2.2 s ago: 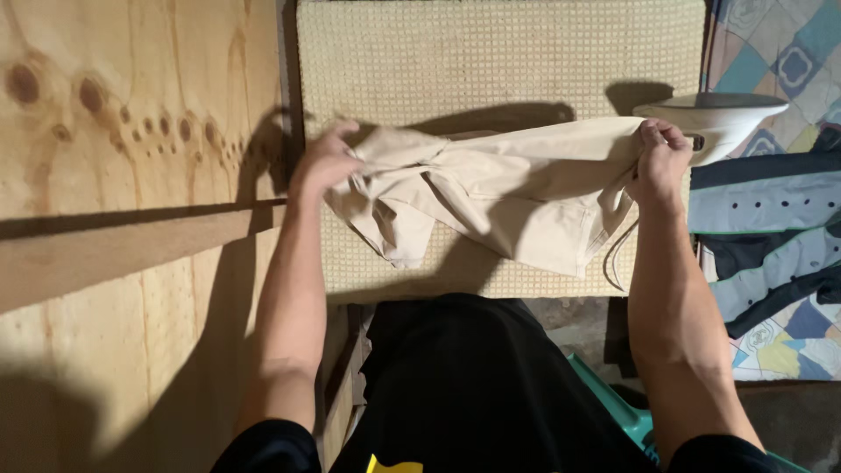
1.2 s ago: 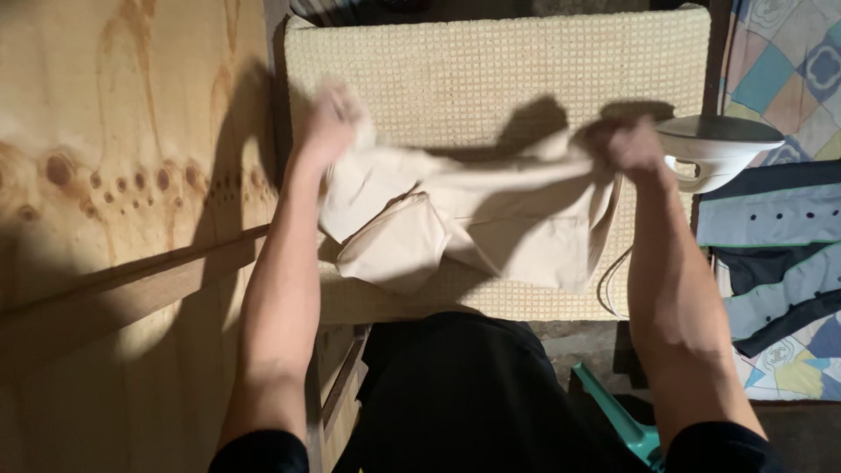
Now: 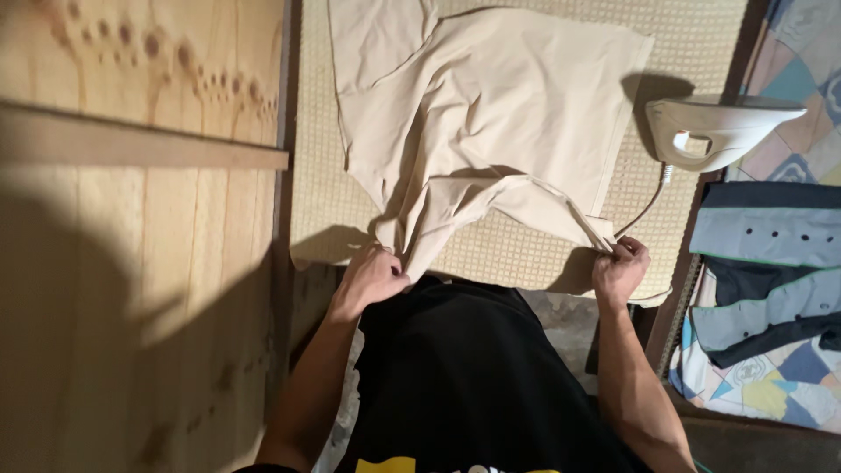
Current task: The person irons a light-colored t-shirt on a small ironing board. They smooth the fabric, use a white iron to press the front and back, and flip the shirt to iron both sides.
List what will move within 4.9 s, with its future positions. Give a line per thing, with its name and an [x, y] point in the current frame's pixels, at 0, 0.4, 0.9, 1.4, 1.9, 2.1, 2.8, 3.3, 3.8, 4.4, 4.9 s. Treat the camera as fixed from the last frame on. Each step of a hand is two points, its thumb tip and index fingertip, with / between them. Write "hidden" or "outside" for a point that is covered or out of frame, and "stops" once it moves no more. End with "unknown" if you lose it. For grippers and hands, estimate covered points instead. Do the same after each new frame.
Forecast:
beige t-shirt: [484, 125] [488, 122] [494, 135] [483, 131] [463, 134] [447, 122] [441, 115] [450, 92] [475, 93] [475, 116] [470, 140]
left hand: [402, 279]/[396, 275] [397, 220]/[392, 222] [319, 201]/[314, 179] [333, 117]/[313, 110] [328, 39]/[327, 43] outside outside [323, 14]/outside [340, 188]/[327, 188] [353, 216]/[355, 211] [317, 237]/[317, 241]
right hand: [611, 257]/[611, 246] [599, 234]/[616, 234] [601, 270]/[604, 262] [597, 189]/[610, 193] [600, 48]/[635, 29] [620, 27]/[639, 30] [615, 29]/[631, 21] [526, 88]/[547, 56] [584, 212]/[612, 215] [569, 234]/[599, 234] [577, 248]/[588, 256]

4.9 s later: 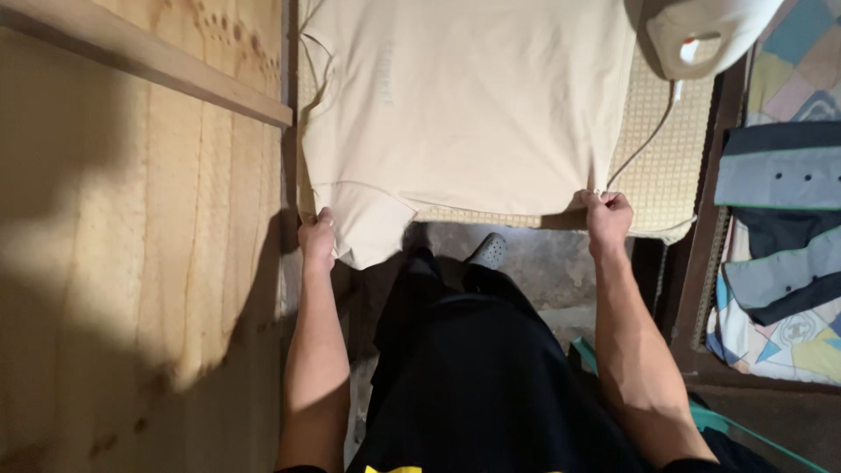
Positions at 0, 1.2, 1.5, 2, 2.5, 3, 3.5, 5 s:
beige t-shirt: [467, 92] [462, 101] [458, 97] [451, 101] stops
white clothes iron: [707, 33] [707, 33] [707, 33] [707, 33] [707, 33] [727, 36] [811, 127] [576, 150]
left hand: [326, 206]/[327, 213] [319, 126]/[312, 127] [303, 122]/[296, 120] [343, 126]/[327, 88] [435, 169]/[425, 129] [473, 184]/[465, 142] [467, 188]/[468, 146] [494, 158]/[492, 135]
right hand: [586, 192]/[599, 200] [475, 167]/[474, 150] [457, 168]/[460, 144] [491, 172]/[508, 155] [680, 104]/[742, 85] [729, 58]/[730, 54] [794, 167]/[806, 166] [583, 152]/[570, 162]

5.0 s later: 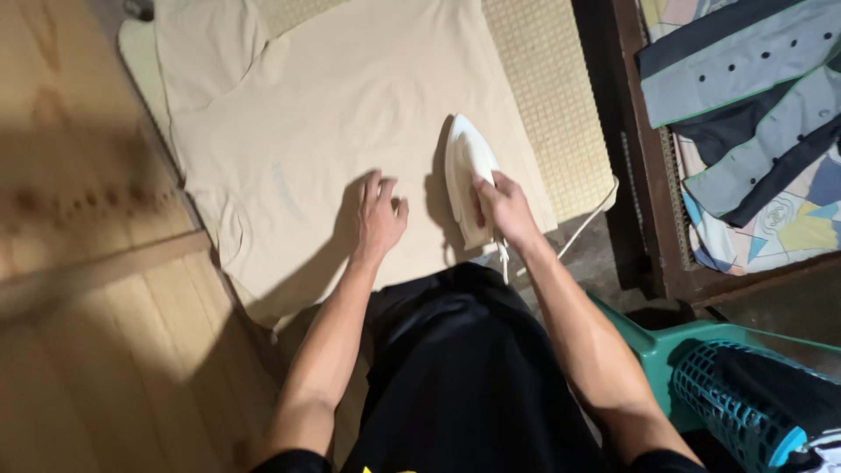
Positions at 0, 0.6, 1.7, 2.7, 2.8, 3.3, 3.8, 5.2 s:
white clothes iron: [472, 179] [457, 106] [474, 108] [523, 216] [510, 191] [474, 151] [470, 49] [411, 32]
left hand: [405, 200]/[395, 178] [424, 39]/outside [413, 129]/[402, 95] [413, 214]/[383, 182] [415, 213]/[384, 182] [405, 135]/[377, 97] [368, 58]/[338, 20] [363, 59]/[322, 18]
right hand: [478, 179]/[471, 189] [462, 102]/[458, 121] [475, 104]/[478, 132] [523, 210]/[525, 228] [511, 185]/[514, 205] [479, 142]/[481, 164] [478, 33]/[481, 56] [414, 13]/[426, 44]

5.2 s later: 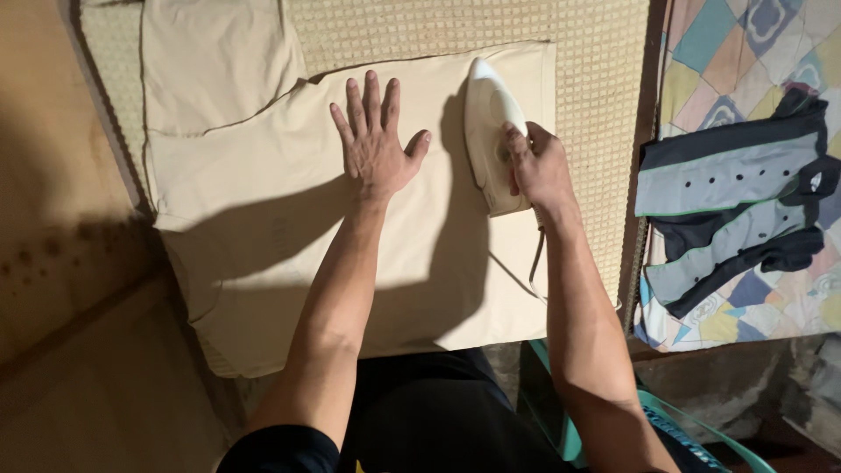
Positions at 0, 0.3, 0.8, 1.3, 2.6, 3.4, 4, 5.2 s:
white clothes iron: [497, 134] [485, 138] [478, 130] [529, 122] [570, 300] [577, 319] [534, 294] [397, 323]
left hand: [428, 136]/[392, 81] [427, 141]/[392, 85] [426, 160]/[401, 107] [394, 162]/[366, 112] [484, 311]/[466, 271] [468, 349]/[491, 330] [408, 347]/[395, 326] [347, 364]/[307, 317]
right hand: [512, 124]/[507, 147] [500, 126]/[496, 148] [487, 114]/[485, 135] [548, 97]/[540, 126] [579, 294]/[572, 302] [580, 337]/[596, 306] [539, 306]/[571, 291] [387, 334]/[435, 336]

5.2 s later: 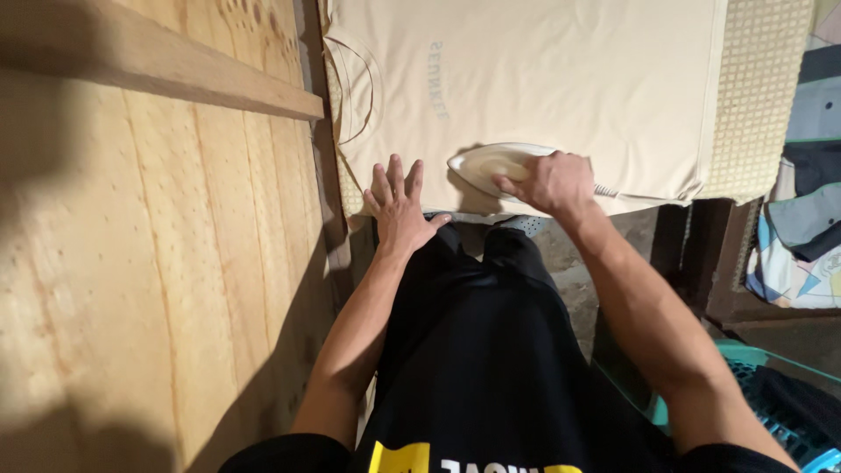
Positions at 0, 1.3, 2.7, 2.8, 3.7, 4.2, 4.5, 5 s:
white clothes iron: [510, 172] [750, 120] [610, 62] [607, 79] [699, 81] outside outside [656, 33]
left hand: [449, 219]/[417, 161] [453, 188]/[412, 160] [503, 123]/[475, 66] [503, 123]/[475, 67] [500, 123]/[470, 70] [491, 130]/[470, 93] [491, 134]/[468, 99] [497, 125]/[472, 90]
right hand: [499, 182]/[547, 191] [767, 98]/[764, 126] [635, 50]/[607, 80] [631, 65]/[604, 97] [718, 82]/[706, 89] outside outside [679, 37]/[661, 38]

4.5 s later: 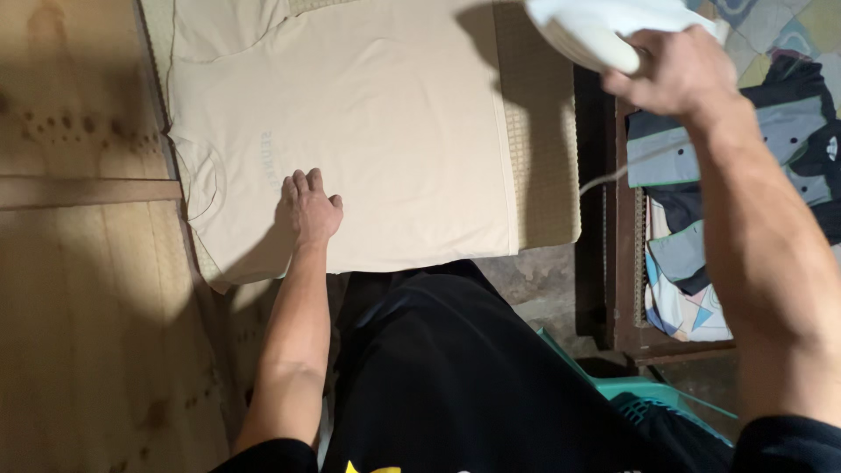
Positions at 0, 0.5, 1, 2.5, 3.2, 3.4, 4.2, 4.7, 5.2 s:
white clothes iron: [611, 33] [403, 118] [342, 99] [407, 81] [464, 63] [471, 46] [440, 111] [358, 96] [284, 112]
left hand: [337, 199]/[313, 170] [337, 191]/[310, 163] [314, 164]/[285, 126] [289, 126]/[241, 76] [375, 195]/[339, 130] [377, 199]/[341, 133] [374, 202]/[337, 135] [312, 178]/[267, 140] [241, 160]/[201, 132]
right hand: [612, 84]/[630, 47] [415, 122]/[416, 121] [337, 98]/[355, 110] [414, 71]/[415, 93] [466, 45]/[471, 66] [474, 26]/[479, 49] [442, 100]/[456, 114] [354, 87]/[373, 110] [285, 108]/[302, 120]

